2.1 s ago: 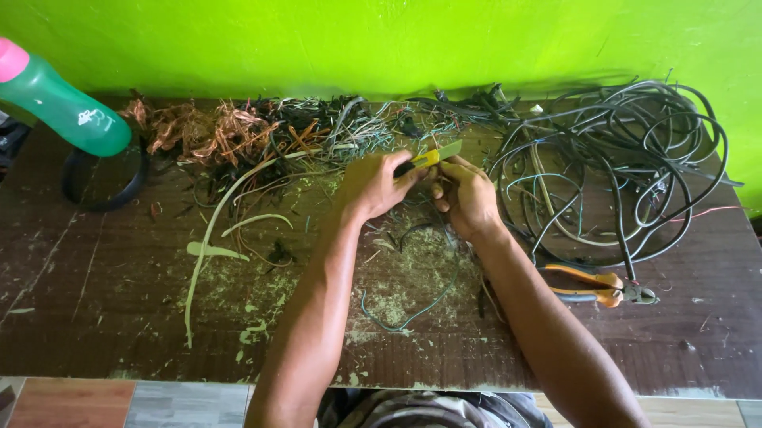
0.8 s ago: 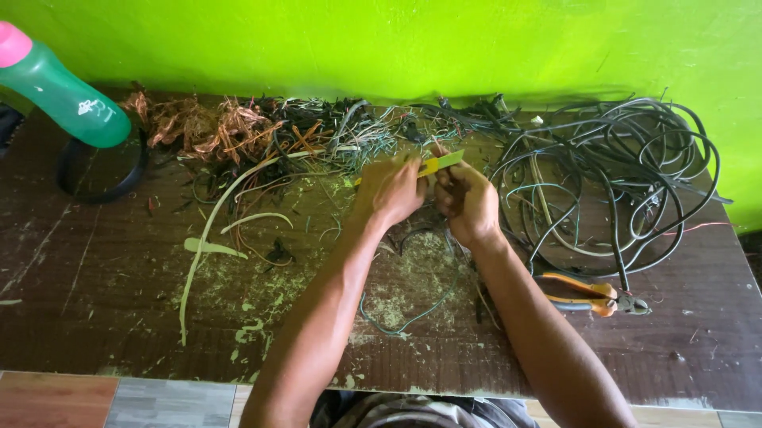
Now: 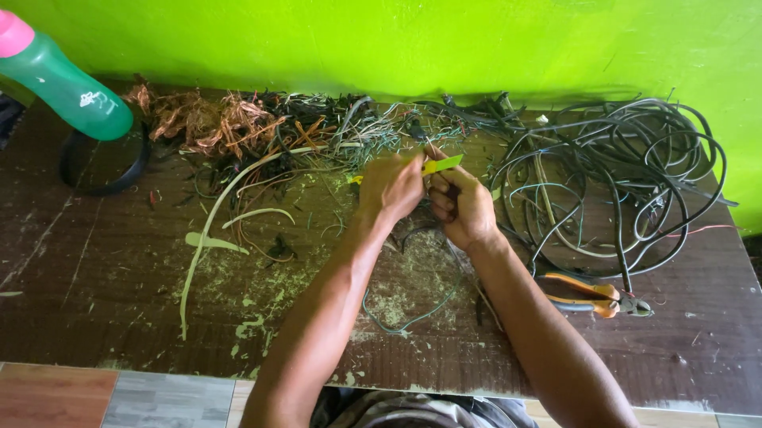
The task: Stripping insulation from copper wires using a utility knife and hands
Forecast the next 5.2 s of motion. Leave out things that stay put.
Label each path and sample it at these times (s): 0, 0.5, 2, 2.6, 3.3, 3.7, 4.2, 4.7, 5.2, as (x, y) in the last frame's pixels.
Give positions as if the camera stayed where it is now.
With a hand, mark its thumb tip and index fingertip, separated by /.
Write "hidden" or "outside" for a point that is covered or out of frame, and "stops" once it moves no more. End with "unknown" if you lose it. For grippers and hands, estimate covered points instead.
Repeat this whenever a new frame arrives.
yellow utility knife: (427, 168) (426, 164) (424, 161) (402, 147) (399, 141) (423, 163) (421, 162) (419, 159) (398, 146)
left hand: (416, 156)/(413, 166) (411, 154)/(406, 182) (414, 147)/(406, 177) (399, 159)/(402, 152) (396, 139)/(401, 120) (412, 163)/(415, 151) (409, 145)/(409, 154) (409, 141)/(409, 161) (399, 148)/(407, 135)

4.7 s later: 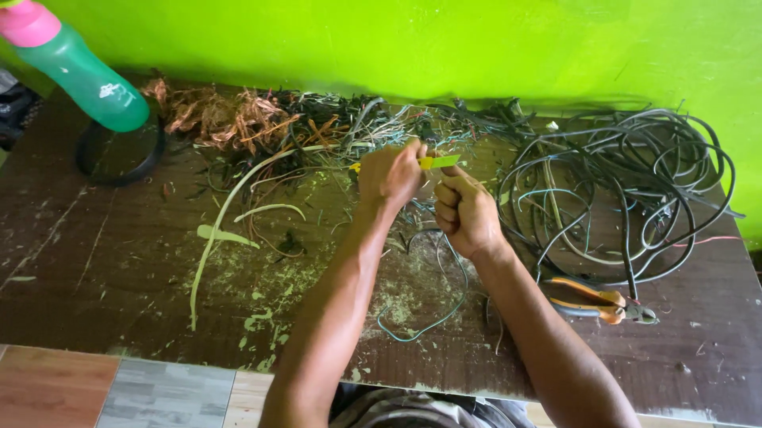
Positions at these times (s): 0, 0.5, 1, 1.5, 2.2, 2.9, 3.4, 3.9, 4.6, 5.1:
yellow utility knife: (425, 163) (405, 150) (413, 150) (422, 155) (432, 169) (432, 170) (431, 169) (407, 149) (434, 170) (434, 168)
left hand: (416, 145)/(415, 165) (406, 152)/(414, 139) (412, 150)/(420, 142) (410, 160)/(417, 158) (420, 155)/(417, 169) (415, 154)/(414, 173) (416, 152)/(414, 164) (398, 144)/(400, 155) (417, 152)/(416, 166) (416, 152)/(416, 164)
right hand: (448, 180)/(437, 165) (449, 176)/(434, 160) (443, 179)/(425, 158) (448, 174)/(435, 152) (448, 176)/(440, 170) (445, 176)/(451, 177) (447, 178)/(453, 178) (445, 178)/(432, 152) (449, 176)/(454, 178) (451, 178)/(457, 175)

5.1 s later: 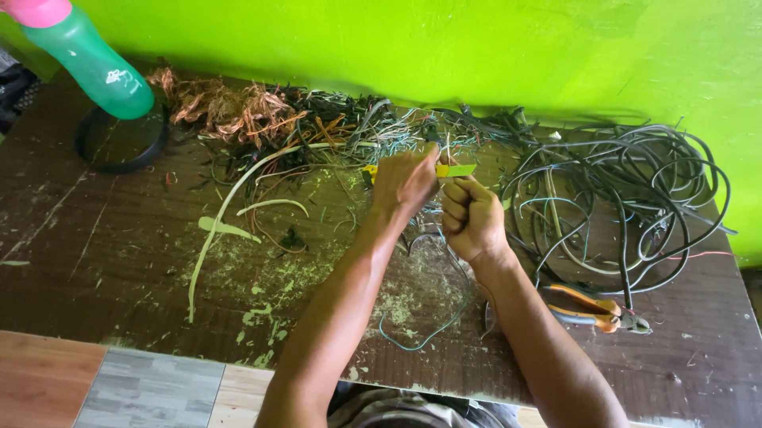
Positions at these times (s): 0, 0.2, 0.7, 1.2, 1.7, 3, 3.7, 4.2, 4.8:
yellow utility knife: (442, 171) (441, 170) (441, 169) (415, 152) (436, 163) (441, 170) (410, 147) (433, 159) (427, 155)
left hand: (425, 154)/(424, 166) (427, 154)/(423, 170) (427, 152)/(426, 153) (401, 145)/(405, 149) (430, 152)/(450, 135) (427, 155)/(427, 161) (408, 136)/(409, 148) (428, 153)/(445, 144) (424, 150)/(429, 151)
right hand: (460, 182)/(466, 179) (460, 182)/(462, 177) (457, 183)/(457, 173) (463, 180)/(455, 157) (476, 174)/(473, 164) (456, 179)/(447, 163) (464, 182)/(451, 152) (471, 181)/(460, 157) (448, 186)/(435, 176)

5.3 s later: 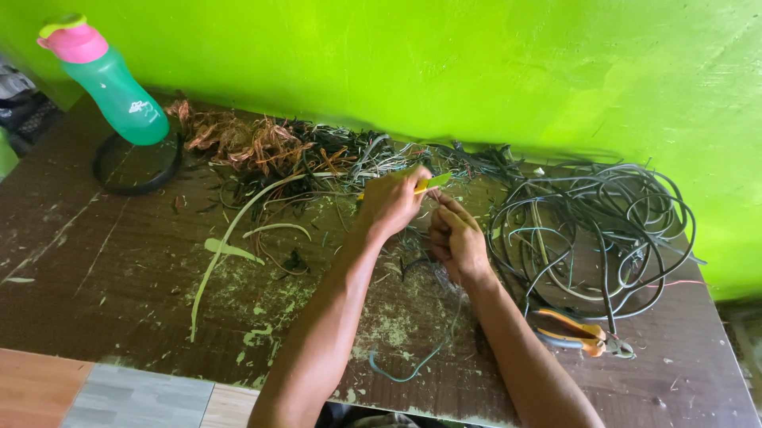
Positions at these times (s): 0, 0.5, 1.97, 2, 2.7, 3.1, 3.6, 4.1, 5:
yellow utility knife: (420, 187) (432, 199) (404, 181) (407, 183) (433, 204) (432, 200) (395, 177) (427, 195) (374, 163)
thin teal wire: (460, 304) (450, 298) (449, 297) (449, 298) (437, 305) stops
left hand: (420, 187)/(423, 182) (425, 189)/(432, 187) (399, 173)/(409, 181) (405, 175)/(414, 183) (419, 192)/(414, 211) (423, 185)/(416, 211) (393, 178)/(398, 175) (434, 199)/(434, 190) (378, 165)/(377, 161)
right hand: (443, 207)/(432, 191) (449, 204)/(439, 192) (451, 208)/(442, 187) (450, 208)/(440, 188) (449, 209)/(440, 192) (450, 209)/(446, 199) (453, 207)/(443, 187) (452, 206)/(451, 202) (449, 208)/(450, 196)

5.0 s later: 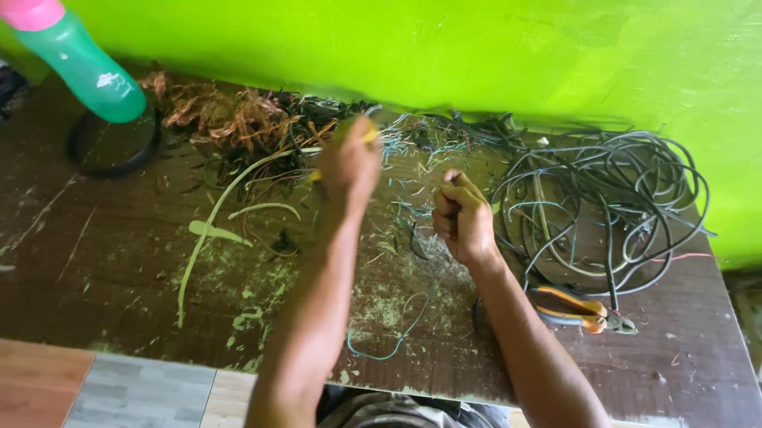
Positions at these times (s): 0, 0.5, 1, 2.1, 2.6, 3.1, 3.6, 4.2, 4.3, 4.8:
yellow utility knife: (368, 138) (415, 166) (409, 153) (409, 164) (409, 145) (379, 148) (422, 162) (433, 176) stops
left hand: (373, 141)/(371, 136) (415, 163)/(421, 155) (413, 154)/(410, 148) (407, 162)/(416, 158) (409, 149)/(402, 140) (376, 158)/(380, 142) (422, 161)/(426, 153) (416, 169)/(427, 169) (422, 169)/(421, 179) (423, 163)/(415, 181)
right hand: (447, 185)/(448, 173) (454, 187)/(454, 172) (445, 190)/(441, 175) (440, 185)/(429, 186) (435, 185)/(421, 176) (450, 187)/(436, 172) (441, 192)/(426, 174) (448, 187)/(437, 163) (449, 186)/(438, 161) (447, 185)/(443, 169)

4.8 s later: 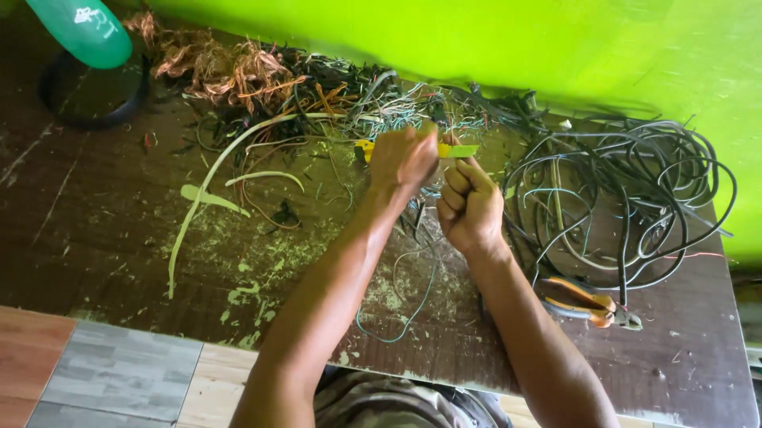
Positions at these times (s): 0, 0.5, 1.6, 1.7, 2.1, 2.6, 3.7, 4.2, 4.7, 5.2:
yellow utility knife: (442, 151) (408, 125) (443, 157) (442, 155) (444, 154) (408, 124) (369, 108) (433, 137) (430, 133) (431, 142)
left hand: (434, 135)/(424, 153) (404, 116)/(404, 126) (435, 138)/(432, 150) (433, 135)/(425, 149) (434, 137)/(424, 155) (406, 126)/(399, 131) (371, 114)/(367, 106) (436, 129)/(453, 108) (431, 123)/(441, 110) (426, 130)/(422, 141)
right hand: (462, 162)/(459, 144) (466, 164)/(458, 134) (463, 162)/(456, 148) (461, 163)/(454, 147) (461, 164)/(453, 135) (466, 164)/(459, 134) (469, 164)/(460, 152) (457, 162)/(445, 162) (455, 164)/(443, 142) (460, 162)/(450, 139)

